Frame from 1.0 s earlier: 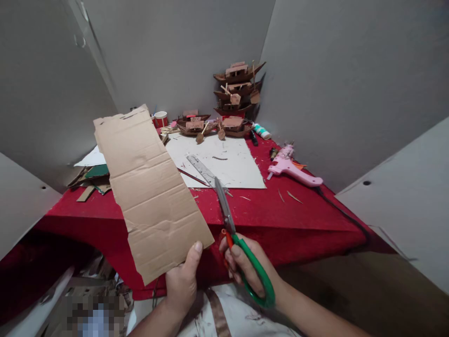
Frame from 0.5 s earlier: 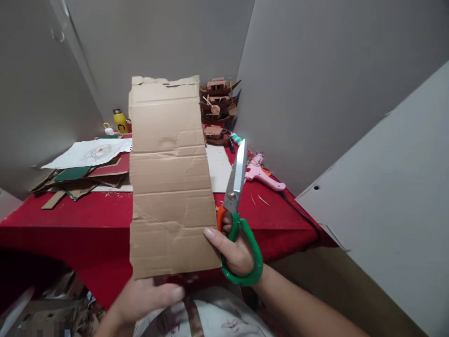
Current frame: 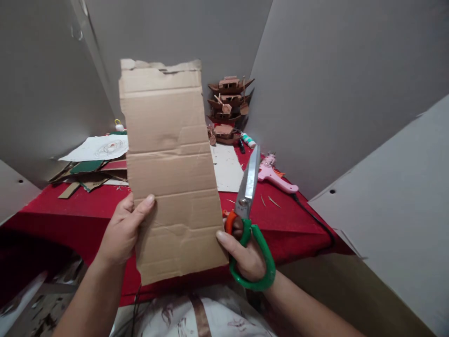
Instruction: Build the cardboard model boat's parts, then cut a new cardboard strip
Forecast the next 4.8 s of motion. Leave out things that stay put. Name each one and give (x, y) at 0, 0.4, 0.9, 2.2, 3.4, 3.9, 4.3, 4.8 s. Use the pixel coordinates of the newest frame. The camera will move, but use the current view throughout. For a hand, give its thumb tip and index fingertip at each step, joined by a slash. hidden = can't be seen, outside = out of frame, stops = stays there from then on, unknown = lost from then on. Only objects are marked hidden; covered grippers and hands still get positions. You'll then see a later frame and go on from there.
brown cardboard sheet: (170, 171) (122, 98) (116, 101) (141, 139) (140, 137) (141, 131) (149, 136) (156, 139)
scissors with green and orange handles: (245, 217) (238, 226) (231, 228) (218, 232) (221, 247) (224, 244) (225, 234) (229, 238)
left hand: (154, 198)/(155, 190) (119, 165)/(118, 148) (113, 151)/(119, 142) (122, 159)/(130, 152) (128, 159)/(132, 157) (130, 154)/(133, 153) (141, 153)/(142, 151) (149, 155)/(148, 154)
right hand: (216, 232)/(210, 228) (217, 233)/(216, 236) (216, 238)/(214, 241) (219, 257)/(198, 235) (227, 271)/(204, 250) (230, 264)/(206, 246) (230, 252)/(213, 245) (227, 249)/(220, 252)

